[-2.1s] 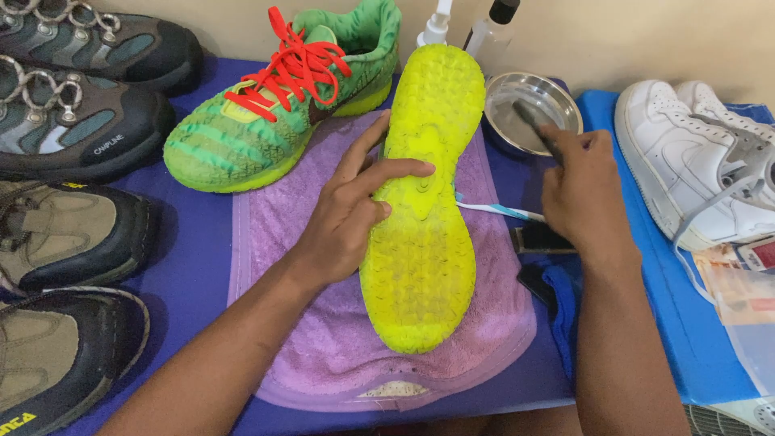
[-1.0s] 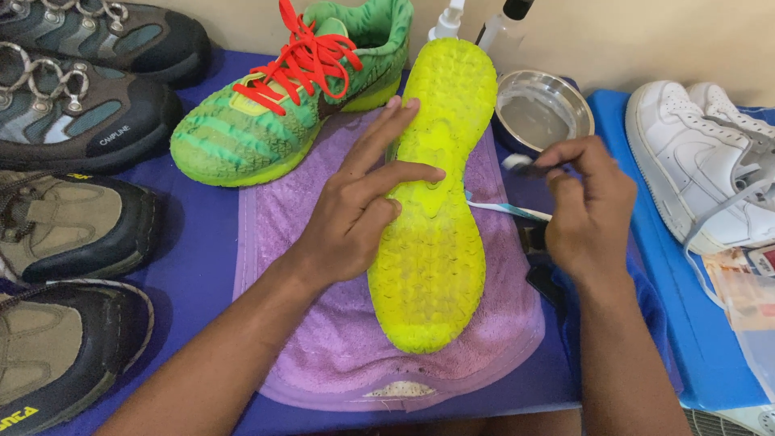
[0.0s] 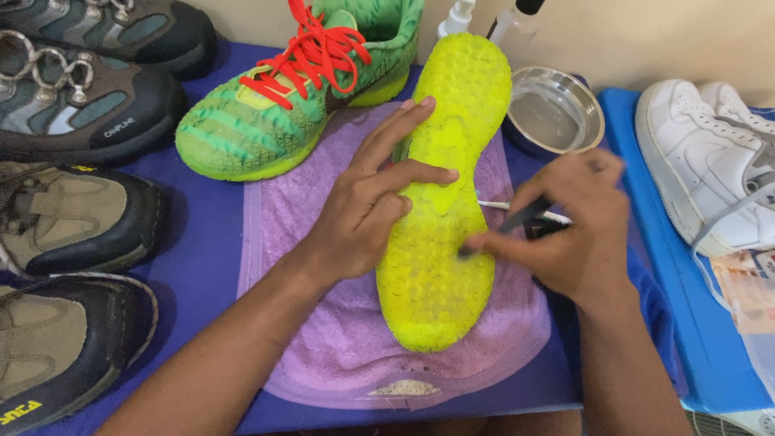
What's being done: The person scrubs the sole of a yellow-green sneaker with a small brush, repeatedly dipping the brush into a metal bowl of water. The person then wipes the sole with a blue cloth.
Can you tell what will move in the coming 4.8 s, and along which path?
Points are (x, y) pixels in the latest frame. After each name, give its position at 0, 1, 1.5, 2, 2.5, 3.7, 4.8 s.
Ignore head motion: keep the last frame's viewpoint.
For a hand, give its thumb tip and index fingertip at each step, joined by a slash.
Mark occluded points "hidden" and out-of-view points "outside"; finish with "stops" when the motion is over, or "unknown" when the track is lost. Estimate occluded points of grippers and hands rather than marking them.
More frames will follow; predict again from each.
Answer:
small dark toothbrush: (524, 214) (497, 234) (476, 256) (475, 259) (470, 237) (481, 192) (493, 177)
left hand: (396, 201)/(453, 179) (399, 205)/(452, 179) (401, 207)/(451, 181) (401, 208)/(452, 181) (410, 175)/(444, 154) (404, 173)/(444, 169) (401, 168)/(421, 107)
right hand: (463, 246)/(512, 216) (439, 284)/(486, 235) (428, 297)/(486, 265) (416, 308)/(462, 271) (414, 279)/(461, 236) (420, 213)/(497, 195) (431, 189)/(505, 177)

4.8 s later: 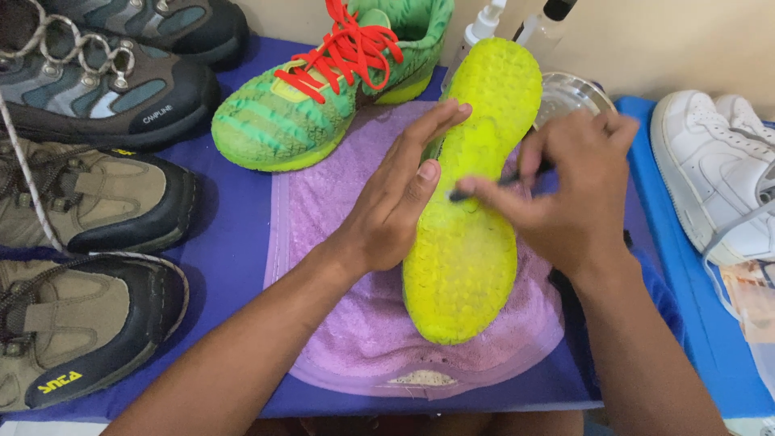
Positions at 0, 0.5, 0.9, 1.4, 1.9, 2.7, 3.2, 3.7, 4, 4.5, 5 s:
small dark toothbrush: (518, 177) (552, 175) (529, 225) (544, 226) (541, 186) (539, 291) (527, 301) (525, 282) (508, 273) (483, 279) (465, 283)
left hand: (434, 164)/(453, 106) (436, 164)/(468, 129) (438, 171)/(476, 164) (441, 171)/(466, 169) (442, 172)/(465, 173) (434, 195)/(464, 181) stops
right hand: (457, 186)/(530, 177) (505, 162)/(570, 176) (477, 240)/(537, 232) (485, 239)/(548, 238) (485, 181)/(551, 192) (478, 300)/(542, 301) (468, 310)/(528, 309) (466, 277)/(538, 288) (449, 285)/(521, 279) (428, 301)/(506, 268) (401, 297)/(470, 291)

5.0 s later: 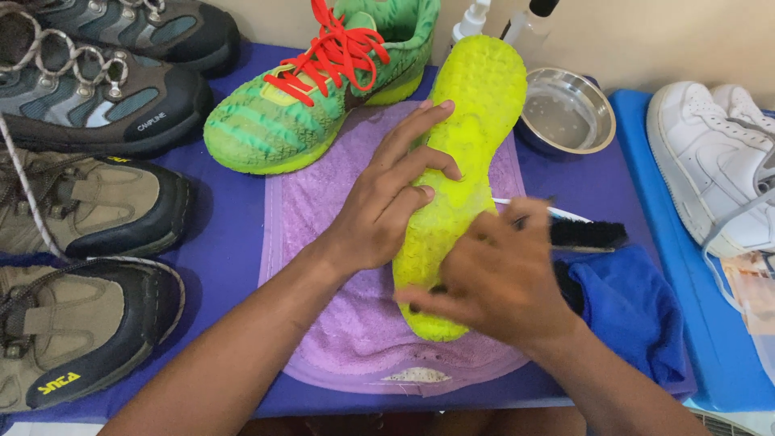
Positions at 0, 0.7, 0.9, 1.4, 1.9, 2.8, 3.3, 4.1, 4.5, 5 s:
small dark toothbrush: (454, 280) (457, 253) (451, 269) (444, 259) (475, 244) (471, 287) (481, 307) (487, 330) (519, 311) (526, 313)
right hand: (392, 295)/(460, 288) (400, 256)/(471, 262) (395, 275)/(459, 272) (381, 256)/(452, 270) (419, 238)/(478, 251) (419, 286)/(483, 289) (427, 296)/(487, 320) (435, 319)/(499, 339) (478, 294)/(525, 316) (484, 301)/(531, 319)

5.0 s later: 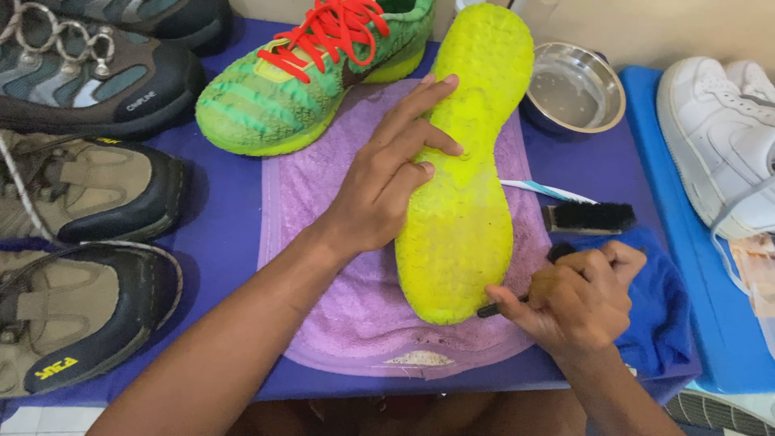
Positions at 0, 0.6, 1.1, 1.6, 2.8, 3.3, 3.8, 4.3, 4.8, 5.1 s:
small dark toothbrush: (530, 297) (496, 276) (452, 266) (467, 187) (543, 258) (550, 201) (526, 188) (533, 178) (590, 122) (582, 125)
left hand: (423, 166)/(455, 158) (426, 171)/(455, 158) (425, 170)/(454, 158) (423, 145)/(464, 130) (423, 145)/(462, 135) (423, 145)/(461, 136) (421, 146)/(459, 137) (439, 123)/(453, 143) (431, 157)/(453, 142) (430, 162)/(451, 141)
right hand: (488, 285)/(536, 303) (448, 290)/(500, 279) (399, 298)/(437, 273) (406, 207)/(451, 190) (482, 267)/(522, 265) (487, 209)/(532, 203) (462, 196)/(511, 188) (463, 181)/(515, 178) (618, 131)/(591, 110) (611, 141)/(575, 114)

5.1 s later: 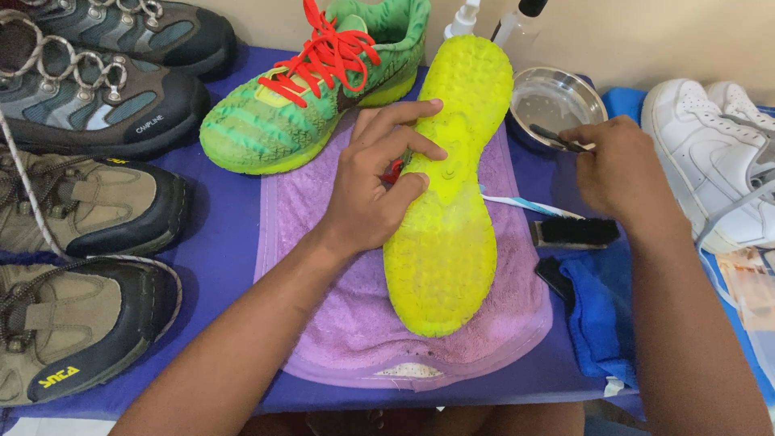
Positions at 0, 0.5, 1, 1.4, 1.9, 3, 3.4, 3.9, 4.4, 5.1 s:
small dark toothbrush: (568, 143) (571, 143) (570, 142) (523, 223) (525, 202) (517, 202) (520, 223) (511, 193) (517, 215) (529, 253)
left hand: (417, 180)/(437, 160) (410, 174)/(437, 149) (411, 174)/(438, 149) (408, 170)/(454, 157) (426, 172)/(454, 157) (421, 171)/(448, 143) (421, 171)/(449, 145) (423, 171)/(449, 144) (420, 171)/(449, 144) (420, 169)/(452, 153)
right hand: (596, 159)/(562, 133) (581, 168)/(571, 142) (573, 162)/(568, 136) (537, 213)/(515, 222) (477, 230)/(516, 203) (466, 227)/(507, 209) (468, 259)/(503, 237) (460, 214)/(497, 199) (461, 240)/(501, 228) (490, 269)/(519, 259)

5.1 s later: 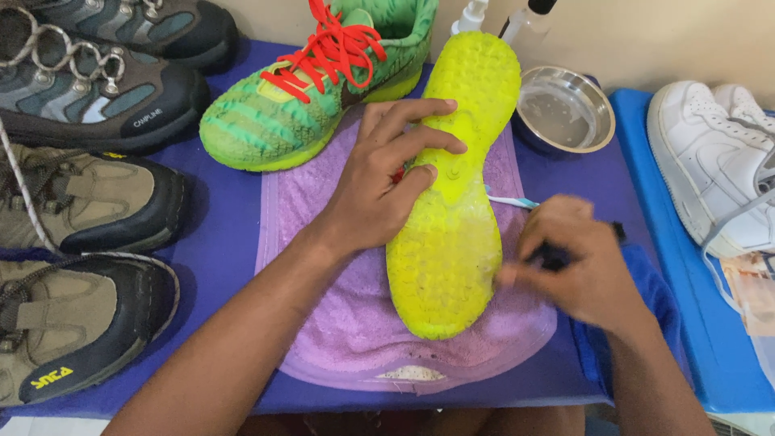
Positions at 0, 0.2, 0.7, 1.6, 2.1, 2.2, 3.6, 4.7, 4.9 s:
sneaker with yellow-green sole: (453, 184) (450, 183) (421, 178) (437, 181) (443, 183) (442, 182) (451, 184) stops
small dark toothbrush: (536, 254) (532, 261) (516, 251) (529, 272) (514, 290) (528, 276) (451, 299) (436, 245) (437, 231)
left hand: (428, 166)/(461, 151) (419, 166)/(455, 147) (451, 165)/(431, 101) (474, 167)/(460, 112) (475, 170)/(468, 138) (473, 168)/(467, 137) (436, 166)/(464, 138) (426, 149)/(452, 114) (429, 150)/(446, 111)
right hand: (496, 270)/(526, 260) (490, 293)/(520, 276) (463, 285)/(501, 266) (475, 298)/(520, 269) (459, 311)/(505, 292) (461, 297)/(509, 286) (385, 330)/(435, 311) (384, 293)/(425, 253) (381, 273)/(424, 244)

